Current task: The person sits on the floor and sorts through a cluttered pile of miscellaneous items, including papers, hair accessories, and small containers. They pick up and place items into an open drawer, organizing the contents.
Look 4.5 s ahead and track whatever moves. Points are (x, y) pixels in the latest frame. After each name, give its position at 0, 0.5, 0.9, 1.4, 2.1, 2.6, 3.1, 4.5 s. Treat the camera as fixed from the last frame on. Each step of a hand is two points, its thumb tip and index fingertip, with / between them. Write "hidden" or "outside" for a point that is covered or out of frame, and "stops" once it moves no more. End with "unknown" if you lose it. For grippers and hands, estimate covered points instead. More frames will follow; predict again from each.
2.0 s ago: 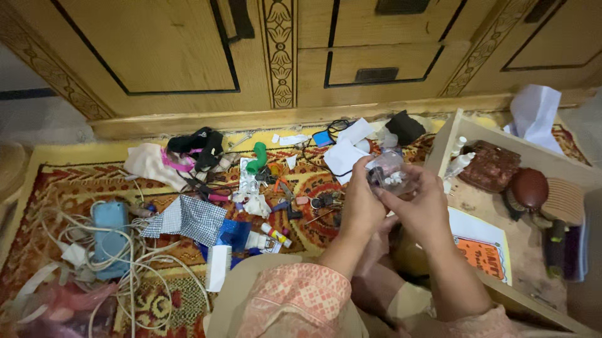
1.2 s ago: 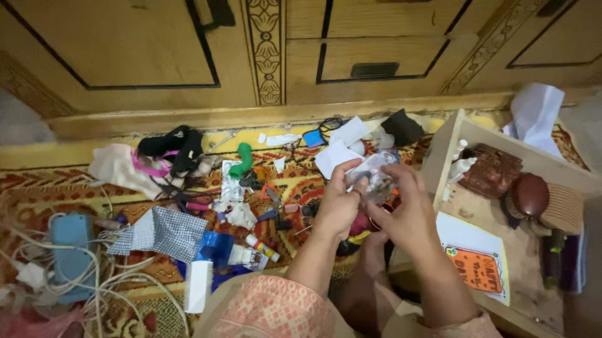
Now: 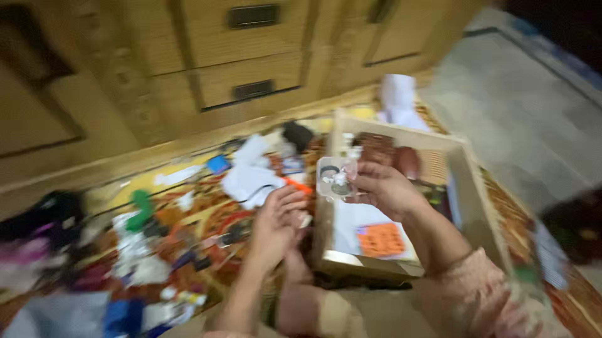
small clear plastic box: (336, 177) (462, 184) (441, 206) (446, 255) (453, 261) stops
bright orange marker: (298, 186) (298, 186) (298, 186) (298, 186) (298, 186) (298, 186) (298, 186) (372, 198)
left hand: (300, 217)/(296, 186) (393, 205)/(393, 187) (388, 234)/(384, 208) (400, 231)/(407, 206) (420, 244)/(447, 241) (420, 226)/(446, 214) (242, 217)/(238, 187) (350, 225)/(349, 194)
right hand: (356, 176)/(350, 172) (480, 194)/(477, 188) (465, 207)/(466, 203) (469, 236)/(454, 235) (465, 234)/(458, 232) (453, 231)/(449, 223) (307, 179)/(304, 172) (381, 208)/(379, 205)

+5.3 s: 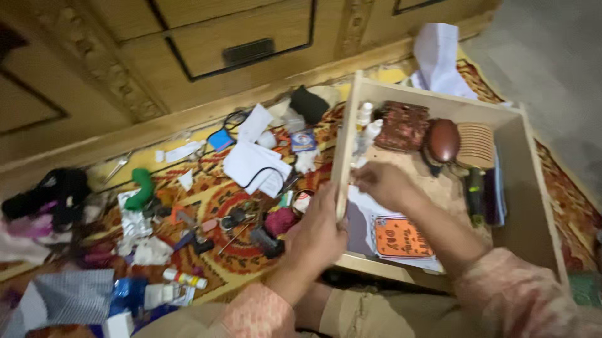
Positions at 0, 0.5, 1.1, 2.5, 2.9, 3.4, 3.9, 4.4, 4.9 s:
dark-handled screwdriver: hidden hidden hidden (346, 221) (355, 211) (348, 210) hidden hidden hidden
left hand: (338, 219)/(329, 183) (247, 189)/(244, 168) (247, 197)/(251, 176) (340, 213)/(337, 174) (342, 213)/(339, 174) (339, 215)/(339, 173) (338, 214)/(336, 170) (342, 210)/(337, 171) (238, 180)/(223, 144)
right hand: (358, 186)/(357, 176) (298, 181)/(293, 176) (276, 195)/(279, 194) (354, 228)/(347, 216) (352, 202)/(363, 206) (348, 197)/(354, 206) (342, 202)/(345, 210) (348, 201)/(346, 173) (305, 164)/(292, 152)

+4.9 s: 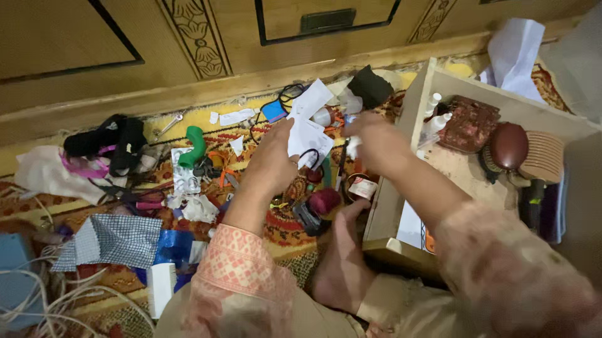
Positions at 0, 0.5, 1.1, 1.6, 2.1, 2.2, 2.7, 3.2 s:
black pen with white cap: (340, 169) (317, 152) (290, 133) (247, 101) (224, 103) (226, 108) (206, 105) (200, 110)
roll of brown tape: (357, 188) (357, 188) (331, 171) (271, 138) (250, 133) (251, 135) (246, 122) (243, 120)
dark pink yarn ball: (324, 201) (324, 201) (324, 201) (324, 201) (324, 133) (337, 126) (289, 144) (342, 124)
small pink and white box: (363, 188) (363, 188) (332, 176) (291, 162) (272, 166) (272, 166) (272, 166) hidden
folded white paper: (308, 141) (299, 134) (290, 136) (290, 136) (290, 136) (290, 136) (279, 120) (296, 208)
left hand: (298, 157)/(289, 117) (303, 164)/(285, 130) (282, 154)/(286, 146) (268, 141)/(251, 139) (251, 131)/(233, 136) (252, 130)/(234, 135) (242, 127)/(228, 127) (240, 125)/(222, 123)
right hand: (363, 152)/(351, 138) (322, 147)/(325, 140) (348, 163)/(346, 154) (300, 156)/(310, 154) (326, 142)/(324, 120) (333, 130)/(335, 122) (290, 156)/(289, 137) (335, 127)/(343, 111)

